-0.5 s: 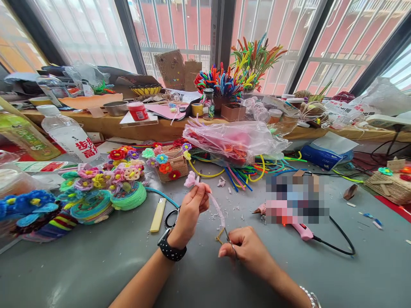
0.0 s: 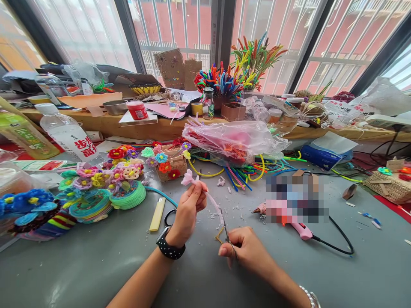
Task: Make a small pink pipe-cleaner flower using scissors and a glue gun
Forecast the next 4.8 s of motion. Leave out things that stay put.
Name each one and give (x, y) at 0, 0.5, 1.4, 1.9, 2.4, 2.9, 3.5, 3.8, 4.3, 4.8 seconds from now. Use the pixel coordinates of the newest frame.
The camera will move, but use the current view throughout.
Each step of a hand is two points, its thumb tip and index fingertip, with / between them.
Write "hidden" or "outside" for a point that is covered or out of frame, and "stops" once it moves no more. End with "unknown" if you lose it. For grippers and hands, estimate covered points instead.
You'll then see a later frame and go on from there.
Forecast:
pink pipe-cleaner flower with stem: (204, 192) (211, 198) (211, 198) (216, 202) (216, 198) (231, 192) (227, 194) (226, 191) (227, 192) (230, 192)
small metal scissors: (227, 237) (226, 244) (230, 242) (227, 243) (228, 238) (236, 230) stops
left hand: (189, 186)/(193, 195) (196, 190)/(199, 201) (196, 191)/(199, 201) (204, 196)/(206, 209) (203, 194)/(211, 201) (221, 222)/(215, 231) (221, 223)/(212, 235) (219, 221)/(213, 234) (220, 224)/(212, 236) (221, 225)/(212, 236)
right hand: (203, 250)/(215, 269) (213, 262)/(208, 270) (208, 252)/(222, 271) (213, 265)/(211, 279) (205, 257)/(219, 267) (209, 240)/(225, 249) (215, 240)/(217, 265) (212, 241)/(221, 264) (213, 241)/(220, 264) (221, 240)/(216, 264)

